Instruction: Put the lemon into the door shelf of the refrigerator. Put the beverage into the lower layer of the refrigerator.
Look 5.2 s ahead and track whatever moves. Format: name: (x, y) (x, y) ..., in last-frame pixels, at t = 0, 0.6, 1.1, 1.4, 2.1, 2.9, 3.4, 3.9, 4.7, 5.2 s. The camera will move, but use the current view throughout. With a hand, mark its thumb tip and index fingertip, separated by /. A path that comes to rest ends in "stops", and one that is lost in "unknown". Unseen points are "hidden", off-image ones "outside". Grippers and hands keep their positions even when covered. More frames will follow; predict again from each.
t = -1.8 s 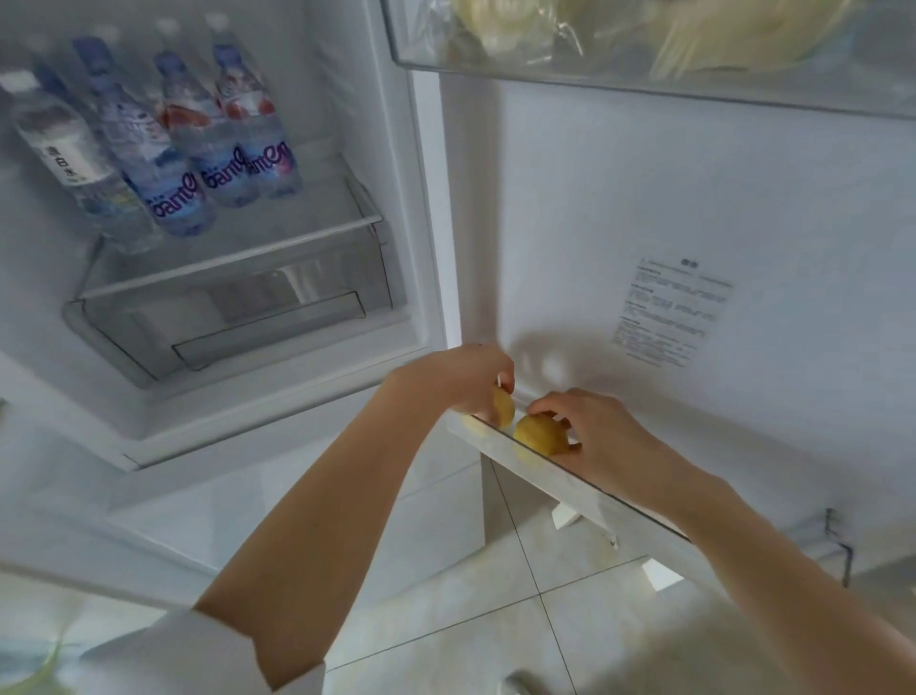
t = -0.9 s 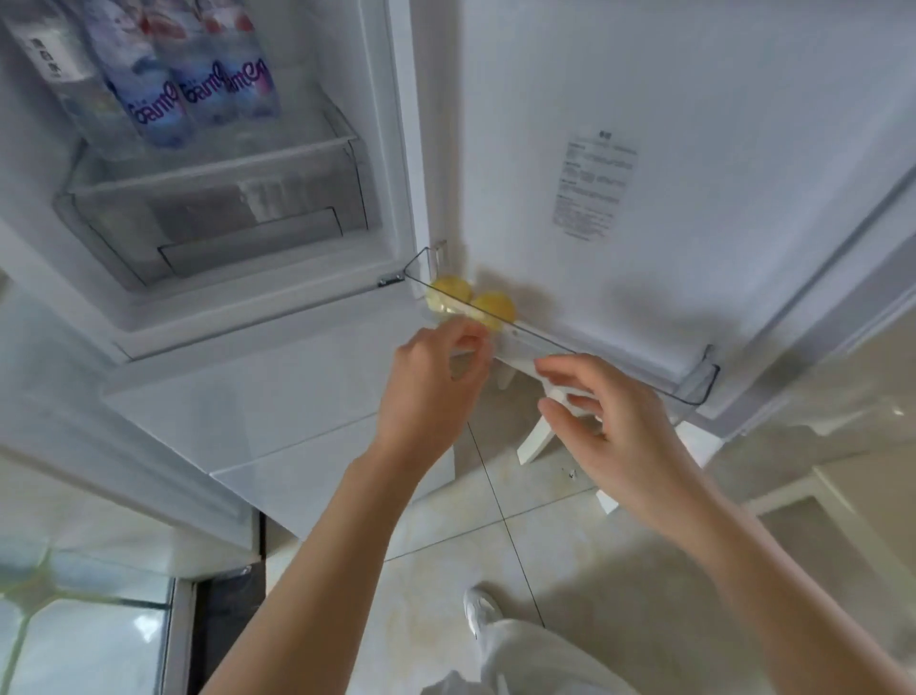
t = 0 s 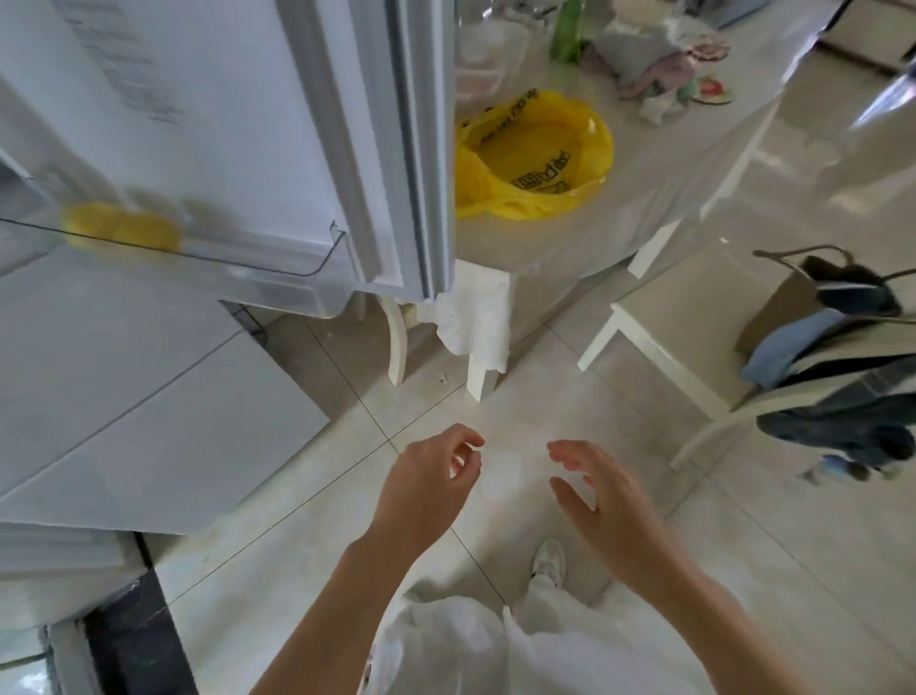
yellow-label beverage bottle: hidden hidden (440, 75) (440, 75) (440, 75) (440, 75) (440, 75) (440, 75) (449, 64) (444, 34)
red-label water bottle with white cap: hidden hidden (440, 59) (440, 59) (440, 59) (440, 59) (440, 59) (440, 59) (461, 9) (454, 18)
white plastic bag with red print: (487, 60) (487, 60) (487, 60) (487, 60) (487, 60) (438, 81) (441, 94) (439, 84) (440, 66) (440, 66)
left hand: (479, 452)/(486, 446) (637, 348)/(644, 344) (586, 207)/(589, 207) (558, 151)/(560, 149) (491, 59)/(486, 55) (435, 62)/(435, 60) (431, 62)/(418, 38) (434, 71)/(419, 45) (460, 70)/(446, 53) (461, 39)/(433, 19)
right hand: (550, 482)/(543, 447) (706, 343)/(694, 325) (651, 208)/(641, 200) (616, 130)/(608, 122) (535, 34)/(525, 29) (465, 47)/(449, 49) (457, 51)/(444, 33) (468, 56)/(460, 50) outside (459, 15)/outside

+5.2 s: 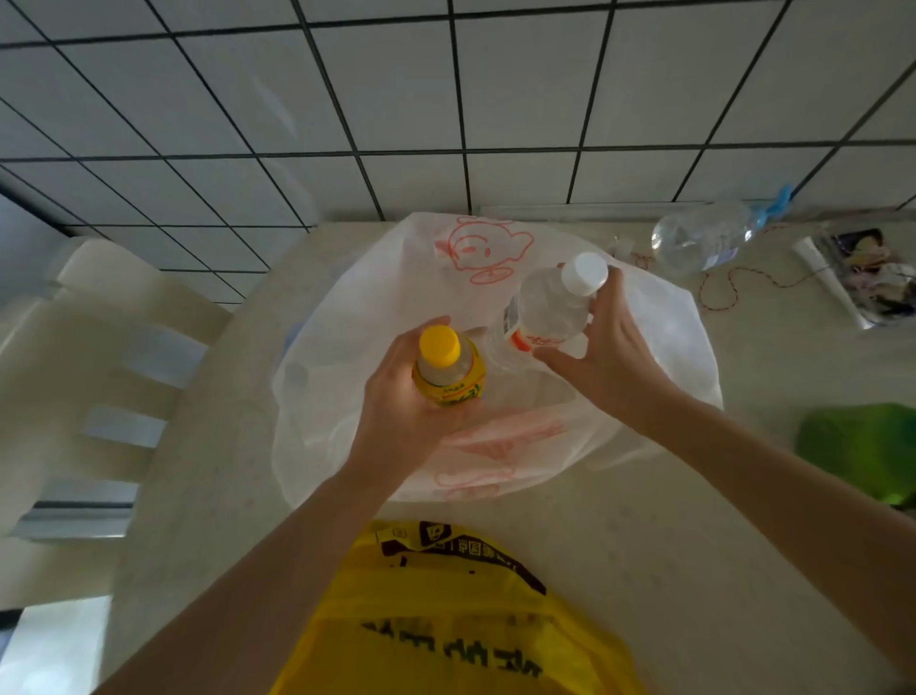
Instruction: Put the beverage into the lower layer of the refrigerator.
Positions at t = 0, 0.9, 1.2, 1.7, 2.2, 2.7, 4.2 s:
yellow-label beverage bottle: (449, 371) (323, 494) outside outside hidden hidden outside
red-label water bottle with white cap: (541, 315) (537, 413) outside outside hidden hidden outside
left hand: (482, 401)/(450, 323) (389, 531)/(300, 439) outside unknown
right hand: (519, 348)/(572, 268) (493, 486)/(554, 364) outside unknown

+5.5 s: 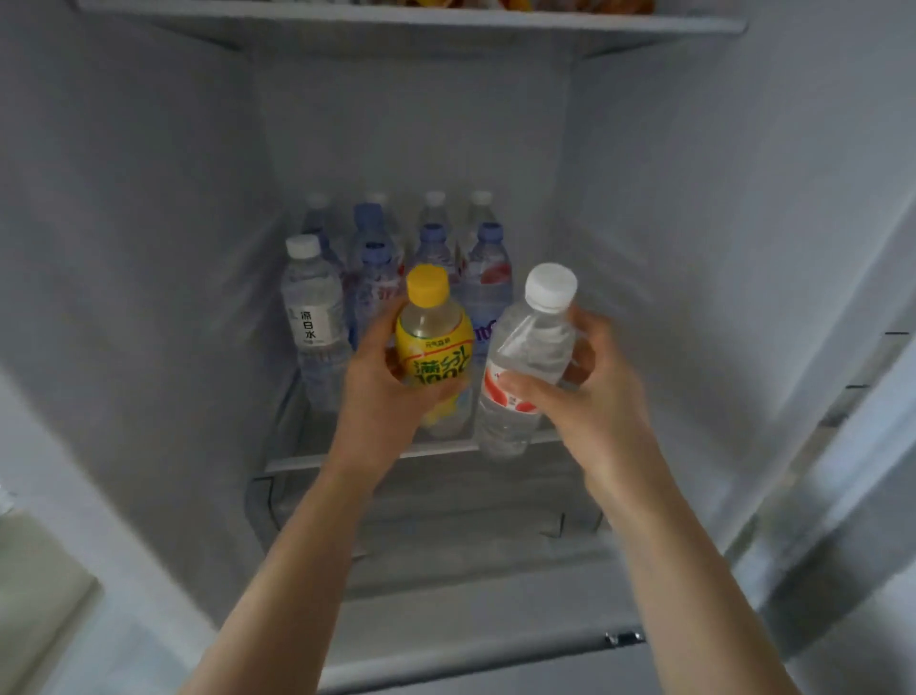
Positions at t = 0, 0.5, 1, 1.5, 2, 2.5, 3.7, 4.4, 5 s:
yellow-label beverage bottle: (435, 354) (444, 336) (447, 333) (447, 317) (449, 314) (448, 316) hidden hidden hidden
red-label water bottle with white cap: (522, 370) (506, 337) (505, 332) (506, 325) (506, 314) (503, 309) hidden hidden hidden
left hand: (465, 383)/(423, 306) (465, 355)/(432, 281) (460, 393)/(411, 304) (456, 386)/(419, 304) (467, 392)/(425, 305) (447, 399)/(421, 317) outside unknown
right hand: (493, 378)/(549, 311) (492, 339)/(516, 277) (476, 363)/(505, 312) (475, 390)/(512, 331) (482, 378)/(517, 321) (487, 386)/(508, 336) outside unknown

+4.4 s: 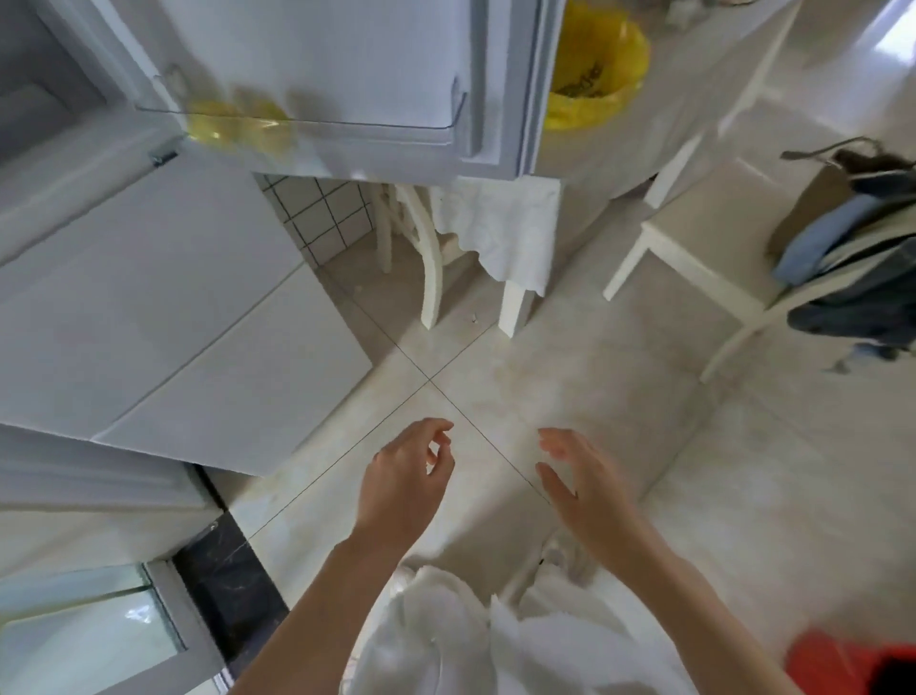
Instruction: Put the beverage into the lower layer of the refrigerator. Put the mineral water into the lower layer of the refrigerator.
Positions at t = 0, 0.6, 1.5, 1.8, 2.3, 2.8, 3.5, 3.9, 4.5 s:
left hand: (443, 445)/(452, 426) (703, 340)/(708, 331) (646, 115)/(645, 113) (633, 58)/(630, 57) (608, 2)/(598, 2) outside (448, 4)/(430, 11) (406, 19)/outside (398, 24)/outside
right hand: (541, 466)/(536, 433) (780, 364)/(775, 339) (727, 81)/(719, 73) (696, 22)/(686, 17) outside outside outside outside outside

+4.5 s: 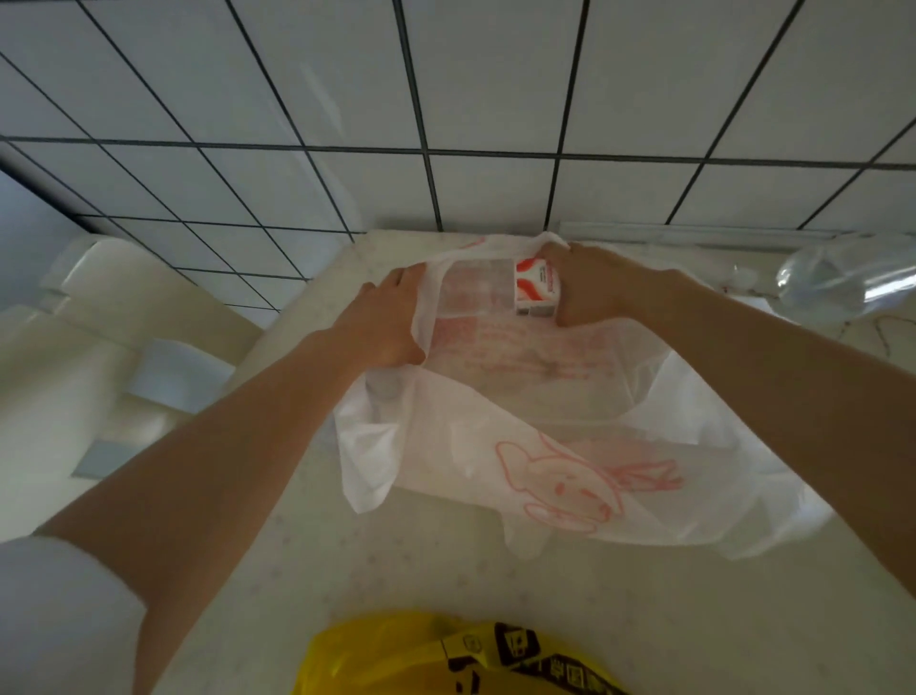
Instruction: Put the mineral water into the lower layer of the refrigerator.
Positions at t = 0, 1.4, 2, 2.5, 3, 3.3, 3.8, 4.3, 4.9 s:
red-label water bottle with white cap: (527, 287) (527, 287) (541, 364) (554, 369) (580, 366) (540, 369) (542, 348) outside hidden
blue-capped Ganten water bottle: hidden (385, 368) (406, 369) (418, 372) (406, 401) (425, 422) (426, 419) hidden hidden
white plastic bag with red print: (558, 401) (501, 418) stops
left hand: (421, 355)/(418, 260) (335, 385)/(351, 328) (429, 390)/(410, 320) (419, 422)/(410, 346) (424, 430)/(415, 340) (451, 456)/(420, 383) (467, 459)/(418, 416) unknown
right hand: (553, 317)/(536, 251) (542, 287)/(552, 322) (577, 409)/(576, 333) (621, 419)/(608, 332) (615, 356)/(641, 299) (511, 382)/(543, 311) (494, 406)/(560, 325) unknown

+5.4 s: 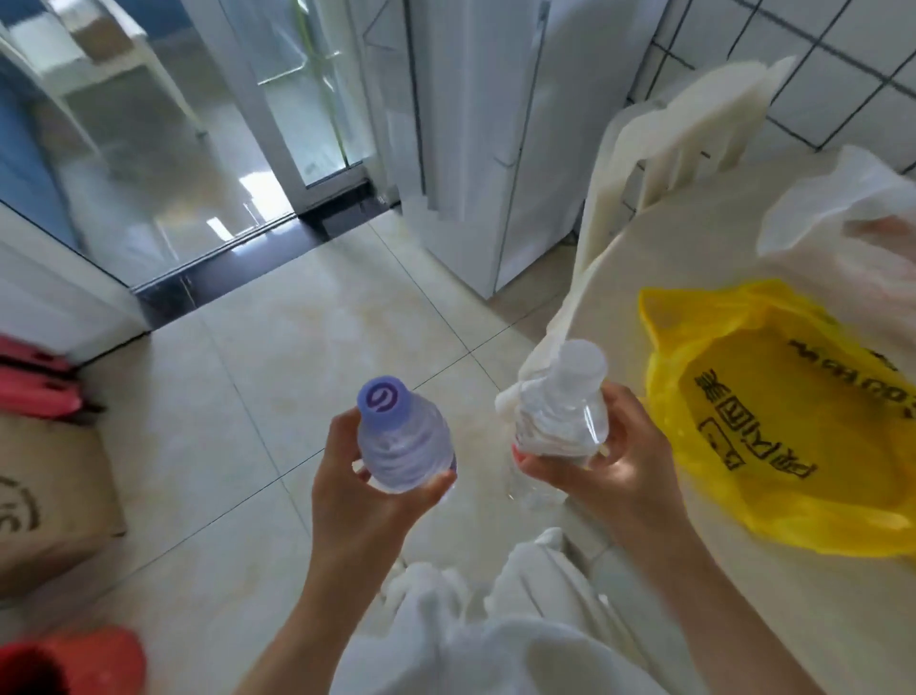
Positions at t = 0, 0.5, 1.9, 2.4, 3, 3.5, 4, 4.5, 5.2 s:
red-label water bottle with white cap: (555, 427) (264, 450) (208, 50) outside outside outside outside outside outside
blue-capped Ganten water bottle: (405, 440) (105, 461) (125, 33) outside outside outside outside outside outside
left hand: (459, 480)/(403, 418) (147, 481)/(82, 439) (140, 50)/(115, 8) outside outside outside outside outside outside
right hand: (519, 468)/(561, 396) (194, 499)/(243, 406) (158, 47)/(197, 7) outside outside outside outside outside outside

